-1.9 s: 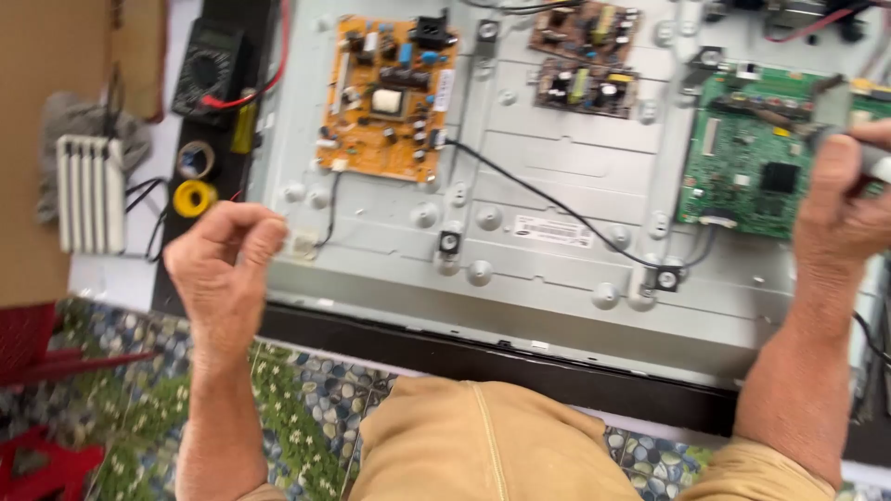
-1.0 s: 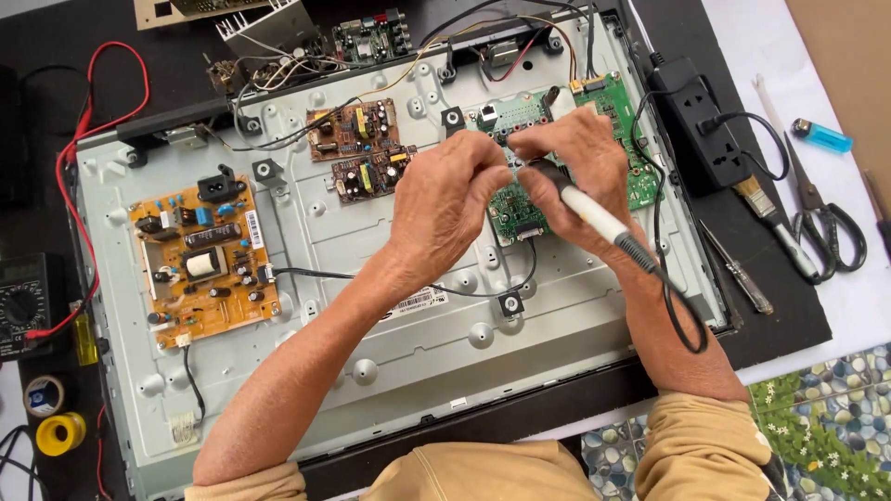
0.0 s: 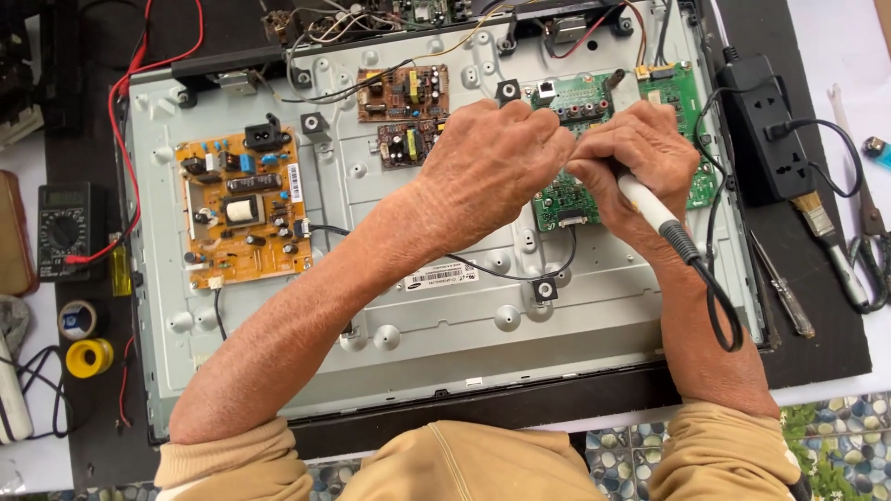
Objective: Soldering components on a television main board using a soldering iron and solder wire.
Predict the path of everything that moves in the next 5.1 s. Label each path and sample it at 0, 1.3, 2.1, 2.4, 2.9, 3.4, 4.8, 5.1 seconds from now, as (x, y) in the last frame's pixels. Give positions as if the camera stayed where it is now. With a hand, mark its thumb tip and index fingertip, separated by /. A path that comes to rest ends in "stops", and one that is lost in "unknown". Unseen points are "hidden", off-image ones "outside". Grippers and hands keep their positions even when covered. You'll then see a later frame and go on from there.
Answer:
white and grey soldering iron: (640, 198) (668, 196) (718, 131) (712, 116) (659, 156) stops
thin solder wire: (575, 141) hidden (521, 124) (523, 128) (529, 131) (537, 127) stops
left hand: (536, 152)/(541, 157) (477, 84)/(473, 90) (502, 120)/(509, 124) (511, 134)/(517, 132) (517, 142)/(517, 143) (526, 137)/(524, 143) (519, 139)/(519, 139) (518, 138)/(519, 139)
right hand: (560, 158)/(572, 160) (600, 145)/(600, 144) (630, 129)/(643, 110) (625, 112)/(643, 85) (596, 132)/(612, 121) (604, 130)/(615, 123) (597, 130)/(610, 122) (596, 130)/(611, 122)

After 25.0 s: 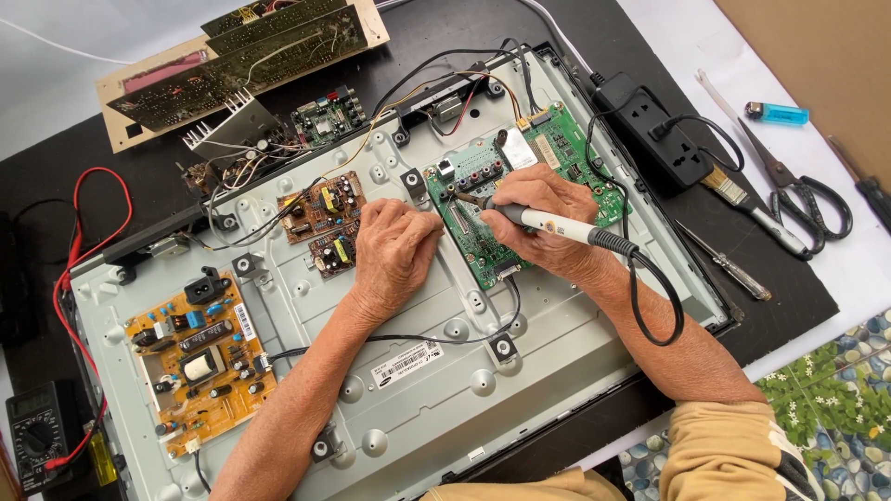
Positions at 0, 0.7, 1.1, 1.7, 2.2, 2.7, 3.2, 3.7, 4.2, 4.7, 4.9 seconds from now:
white and grey soldering iron: (540, 220) (542, 219) (542, 218) (542, 219) (541, 220) (541, 223) (541, 224) (566, 233) (586, 241) (552, 240) (513, 268)
thin solder wire: (445, 207) (446, 208) (448, 208) (447, 209) (448, 209) (449, 210) (449, 212) (442, 208) (489, 274) (458, 271) (449, 271)
left hand: (443, 223)/(438, 227) (443, 226)/(438, 228) (444, 227)/(439, 230) (443, 226)/(440, 230) (445, 227)/(441, 229) (445, 228)/(442, 231) (446, 226)/(441, 231) (440, 222)/(435, 227) (488, 297)/(486, 297) (447, 278)/(450, 279) (433, 281)/(437, 278)
right hand: (485, 209)/(495, 202) (485, 206)/(495, 200) (486, 206)/(496, 201) (486, 206)/(496, 201) (487, 206)/(495, 200) (489, 208)/(495, 203) (488, 207)/(496, 202) (503, 212)/(511, 200) (497, 215)/(535, 213) (480, 229)/(502, 226) (448, 243)/(445, 243)

